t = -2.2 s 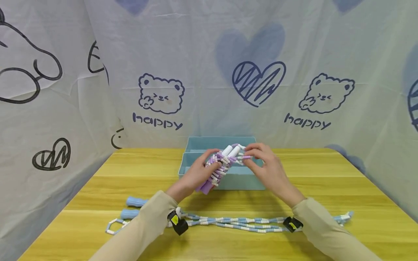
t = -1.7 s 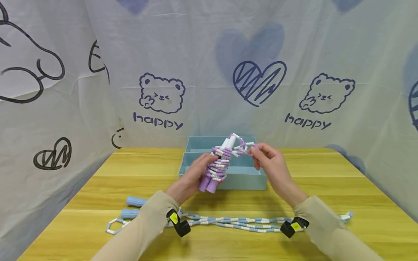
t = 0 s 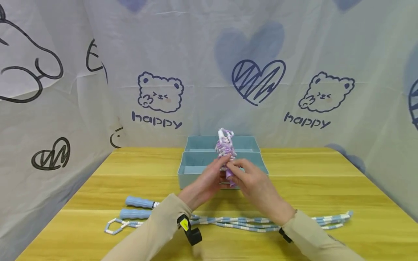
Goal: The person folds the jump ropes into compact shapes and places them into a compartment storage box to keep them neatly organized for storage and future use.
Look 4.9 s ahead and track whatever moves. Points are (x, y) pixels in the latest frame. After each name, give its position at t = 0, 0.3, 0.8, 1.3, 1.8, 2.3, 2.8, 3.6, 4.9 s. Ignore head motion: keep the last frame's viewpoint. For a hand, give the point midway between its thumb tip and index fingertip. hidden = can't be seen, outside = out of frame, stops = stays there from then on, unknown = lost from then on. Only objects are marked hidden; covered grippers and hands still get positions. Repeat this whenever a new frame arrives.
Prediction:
purple and white beaded jump rope: (226, 152) (228, 150) (231, 155) (229, 151) (229, 152) (224, 147) (224, 135) (221, 140) (222, 147)
left hand: (228, 156) (228, 154) (230, 159) (227, 157) (229, 154) (222, 148) (217, 137) (216, 140) (215, 145)
right hand: (225, 170) (221, 176) (237, 149) (226, 163) (224, 172) (231, 171) (248, 148) (245, 152) (244, 152)

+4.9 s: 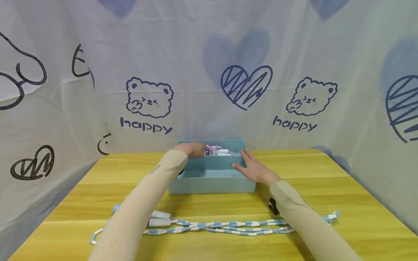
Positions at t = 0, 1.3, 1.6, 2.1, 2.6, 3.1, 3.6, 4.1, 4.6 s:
blue and white beaded jump rope: (209, 225) (209, 225) (209, 225) (206, 227) (205, 219) (207, 199) (210, 167) (210, 153) (210, 129)
left hand: (206, 149) (173, 190) (177, 212) (170, 214) (184, 204) (198, 190) (198, 178) (182, 165) (190, 149)
right hand: (234, 156) (225, 171) (222, 210) (225, 225) (217, 219) (209, 201) (228, 171) (247, 157) (253, 144)

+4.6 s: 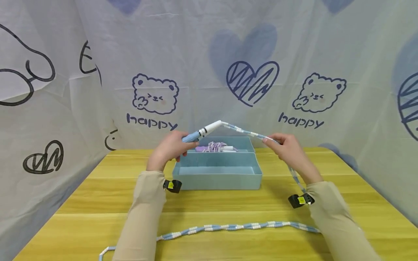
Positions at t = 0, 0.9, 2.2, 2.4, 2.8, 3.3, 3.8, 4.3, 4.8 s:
blue and white beaded jump rope: (216, 126) (202, 116) (230, 158) (222, 155) (212, 145) (213, 143) (216, 142) (222, 145) (227, 156)
left hand: (195, 145) (204, 128) (223, 162) (217, 161) (205, 155) (209, 152) (214, 152) (215, 153) (223, 157)
right hand: (259, 142) (263, 146) (242, 144) (236, 149) (224, 161) (229, 162) (217, 167) (230, 178) (232, 156)

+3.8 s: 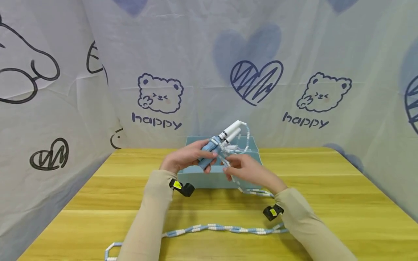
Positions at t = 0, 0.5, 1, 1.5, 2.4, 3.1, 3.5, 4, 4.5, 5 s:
blue and white beaded jump rope: (220, 141) (226, 144) (230, 155) (238, 159) (234, 163) (215, 146) (214, 141) (215, 142) (219, 147) (228, 157)
left hand: (217, 150) (218, 151) (226, 156) (231, 161) (228, 161) (209, 148) (208, 142) (209, 144) (213, 149) (222, 156)
right hand: (221, 165) (233, 176) (236, 155) (243, 146) (254, 141) (248, 152) (243, 164) (229, 179) (228, 166) (235, 147)

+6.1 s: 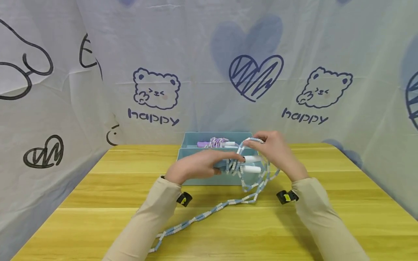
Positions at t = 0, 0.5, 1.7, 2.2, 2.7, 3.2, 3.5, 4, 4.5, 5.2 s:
blue and white beaded jump rope: (234, 165) (228, 169) (219, 143) (216, 137) (221, 144) (228, 155) (230, 159) (236, 162) (234, 165) (221, 153)
left hand: (229, 164) (222, 170) (215, 147) (213, 140) (217, 144) (225, 154) (226, 157) (232, 159) (229, 164) (217, 155)
right hand: (243, 145) (255, 147) (251, 152) (237, 168) (239, 167) (240, 152) (243, 147) (252, 146) (255, 144) (261, 142)

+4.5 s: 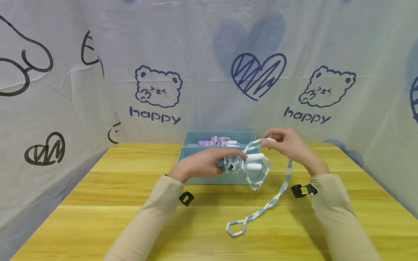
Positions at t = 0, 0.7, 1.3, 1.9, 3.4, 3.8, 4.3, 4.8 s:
blue and white beaded jump rope: (235, 163) (222, 151) (215, 139) (219, 140) (235, 166) (237, 165) (239, 167) (232, 161)
left hand: (230, 162) (218, 153) (212, 142) (215, 140) (227, 161) (230, 162) (231, 164) (226, 161)
right hand: (257, 142) (262, 140) (254, 144) (237, 167) (243, 149) (242, 145) (248, 142) (256, 144)

